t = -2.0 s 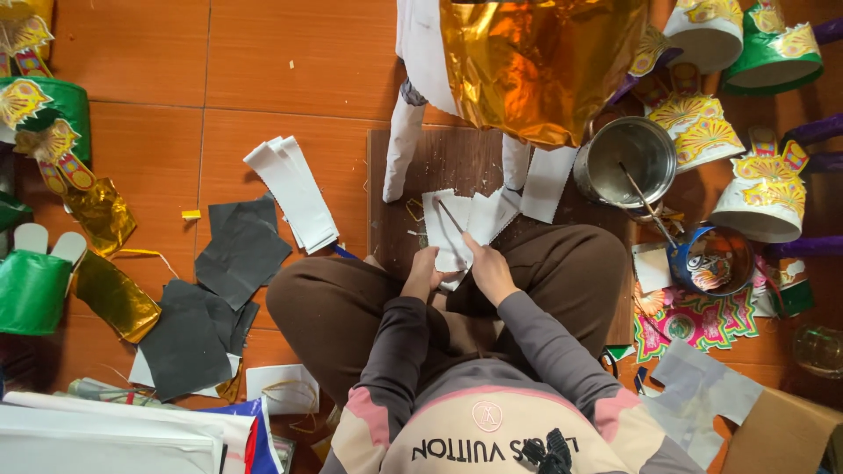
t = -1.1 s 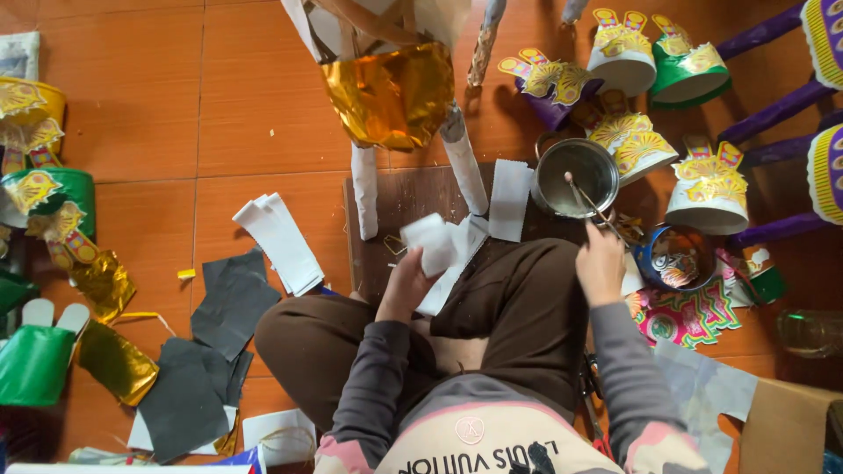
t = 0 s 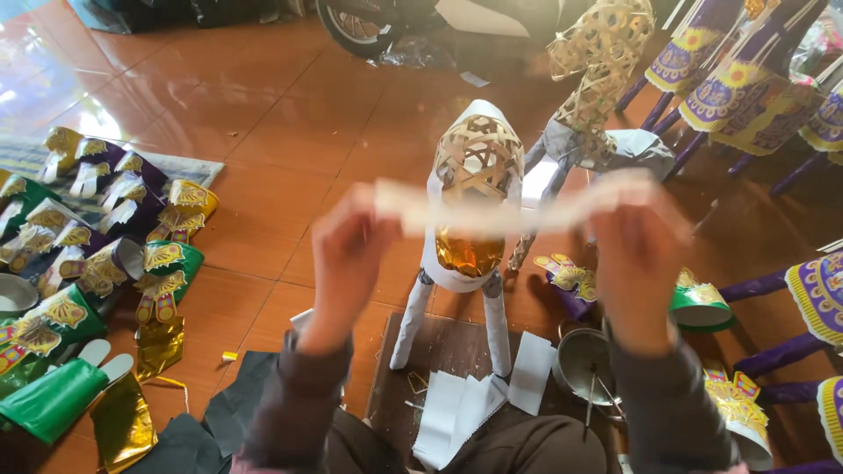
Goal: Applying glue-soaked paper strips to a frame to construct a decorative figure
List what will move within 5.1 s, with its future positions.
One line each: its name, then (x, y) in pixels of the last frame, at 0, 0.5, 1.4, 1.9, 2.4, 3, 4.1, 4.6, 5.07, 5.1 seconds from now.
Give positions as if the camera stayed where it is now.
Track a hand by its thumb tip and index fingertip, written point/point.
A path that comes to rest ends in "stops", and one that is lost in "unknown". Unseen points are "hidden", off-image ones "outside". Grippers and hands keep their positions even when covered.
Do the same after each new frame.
thin wooden glue stick: (590, 399) (590, 399) hidden hidden hidden (596, 391) (560, 408) (438, 388) (447, 445) (448, 447)
white serrated paper strip: (501, 216) (484, 131) (488, 136) (475, 135) stops
left hand: (398, 211)/(396, 234) (405, 145)/(431, 113) (430, 162)/(443, 143) (430, 169)/(441, 147) (389, 281)/(394, 263) (418, 422)/(404, 419) (414, 400)/(415, 401) (428, 407)/(419, 411) (429, 414)/(426, 419) (428, 413)/(425, 418)
right hand: (595, 203)/(584, 229) (559, 142)/(539, 124) (529, 162)/(517, 139) (547, 176)/(523, 172) (521, 301)/(525, 289) (578, 412)/(593, 408) (567, 435)/(562, 422) (464, 417)/(452, 399) outside/(464, 467) outside/(464, 467)

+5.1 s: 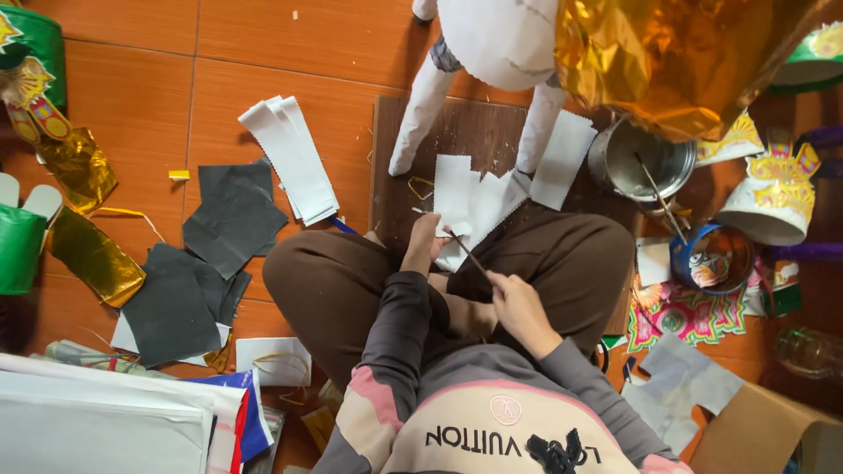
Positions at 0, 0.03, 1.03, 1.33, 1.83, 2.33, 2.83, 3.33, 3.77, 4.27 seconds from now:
thin wooden glue stick: (469, 254) (470, 256) (471, 191) (470, 203) (546, 240) (619, 257) (753, 289) stops
white serrated paper strip: (452, 198) (452, 198) (452, 204) (452, 205) (459, 195) (490, 179) (554, 177) (618, 156) hidden outside
left hand: (440, 213)/(436, 215) (439, 212)/(435, 214) (448, 216)/(437, 222) (448, 219)/(437, 224) (455, 200)/(464, 196) (479, 179)/(482, 167) (527, 183)/(538, 182) (457, 198)/(458, 188) unknown
right hand: (496, 289)/(488, 275) (497, 290)/(488, 276) (484, 228)/(477, 208) (481, 232)/(472, 213) (547, 265)/(541, 240) (603, 274)/(600, 251) (587, 217)/(595, 208) outside unknown

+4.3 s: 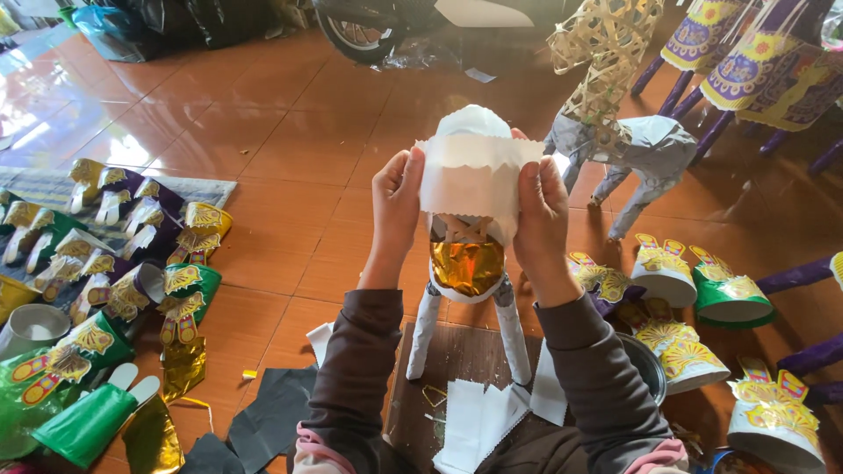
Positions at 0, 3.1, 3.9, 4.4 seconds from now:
clear glass mug: hidden (704, 427) outside (547, 459)
left hand: (415, 151)/(422, 185) (327, 394)/(328, 407) stops
right hand: (534, 150)/(518, 168) (768, 466)/(750, 469) outside outside

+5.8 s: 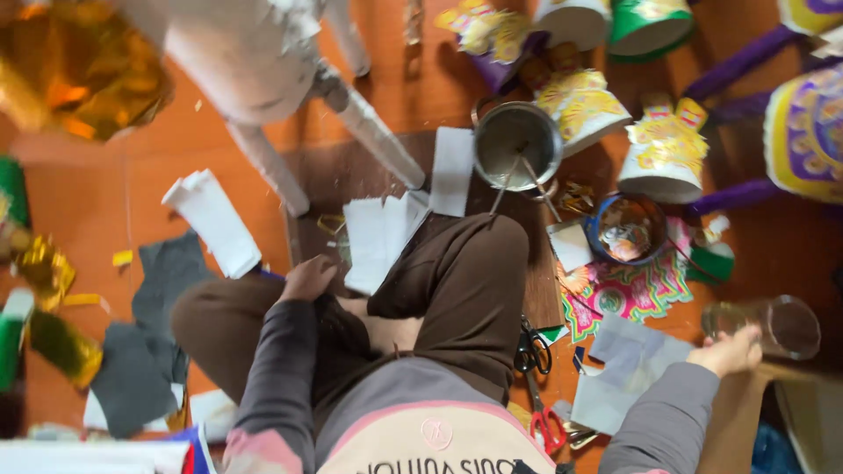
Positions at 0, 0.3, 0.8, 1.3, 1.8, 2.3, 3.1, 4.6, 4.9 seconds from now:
thin wooden glue stick: (504, 187) (504, 187) (504, 187) (505, 167) (473, 182) (491, 178) (515, 174) (497, 173) (489, 157)
white serrated paper strip: (365, 241) (365, 241) (365, 241) (365, 241) (346, 234) (337, 220) (457, 188) (455, 177) (449, 179)
clear glass mug: (764, 328) (759, 327) (750, 326) (742, 325) stops
left hand: (335, 267)/(332, 264) (344, 261)/(336, 263) (366, 262)/(337, 255) (337, 257)/(330, 253) (333, 253)/(333, 252) (326, 243)/(324, 239) (440, 203)/(434, 188) (449, 202)/(447, 195) (435, 207)/(437, 203)
right hand: (758, 329)/(754, 330) (729, 289)/(725, 286) (610, 255)/(619, 246) (481, 201)/(494, 175) (488, 227)/(485, 202) (480, 214)/(485, 204) (496, 220)/(490, 214) (468, 213)/(477, 199) (469, 197)/(470, 196)

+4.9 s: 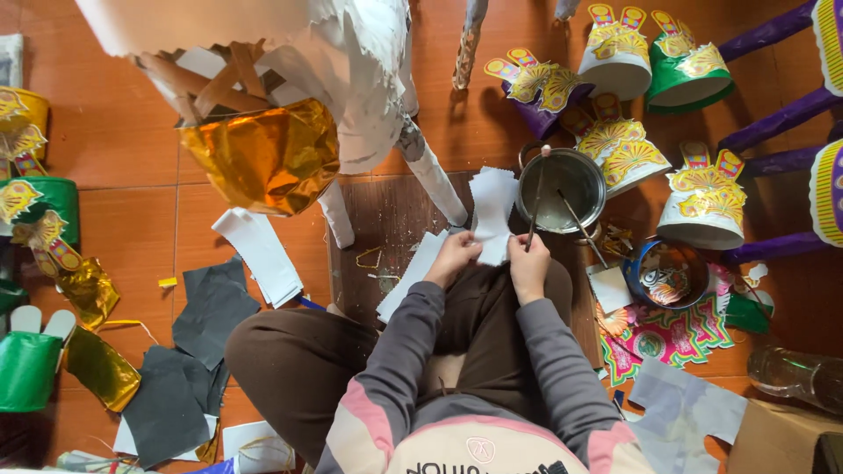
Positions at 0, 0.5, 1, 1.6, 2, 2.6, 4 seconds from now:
thin wooden glue stick: (536, 200) (542, 194) (549, 193) (454, 232) (391, 259) (433, 317) (413, 258)
white serrated paper strip: (493, 219) (396, 266) (391, 254) (402, 260) (398, 263) (395, 256) (403, 262)
left hand: (483, 247)/(484, 242) (391, 286)/(385, 290) (394, 275)/(390, 272) (408, 273)/(404, 267) (403, 279)/(394, 275) (390, 270)/(389, 273) (399, 276)/(397, 280)
right hand: (516, 238)/(518, 237) (526, 227)/(522, 232) (525, 231)/(527, 233) (480, 315)/(471, 308) (422, 279)/(411, 266) (455, 341)/(445, 326) (436, 285)/(423, 268)

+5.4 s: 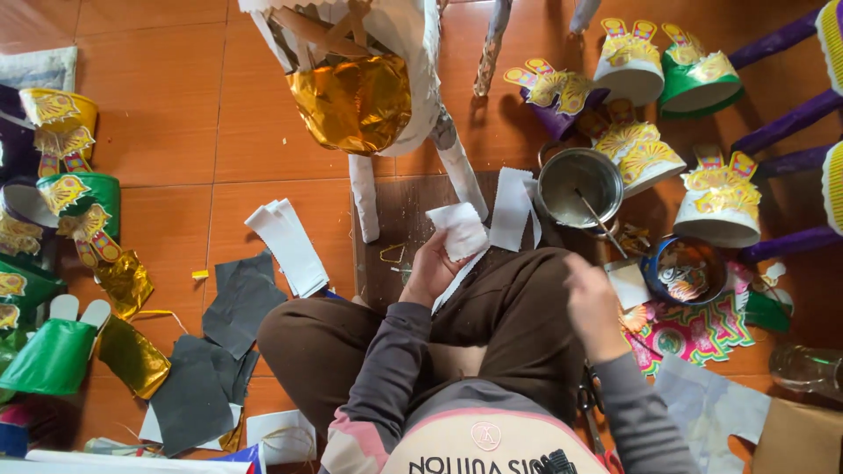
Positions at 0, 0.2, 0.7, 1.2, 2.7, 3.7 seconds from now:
thin wooden glue stick: hidden (593, 212) (588, 261) (588, 261) (588, 261) hidden
white serrated paper strip: (458, 230) (469, 223) (448, 230) (380, 171) outside hidden
left hand: (445, 229)/(454, 220) (453, 225)/(463, 214) (430, 229)/(436, 239) (271, 185)/(277, 198) outside (318, 168)/(316, 154)
right hand: (575, 280)/(565, 257) (615, 236)/(608, 221) (469, 230)/(468, 227) (471, 116)/(464, 149) outside (491, 147)/(489, 139)

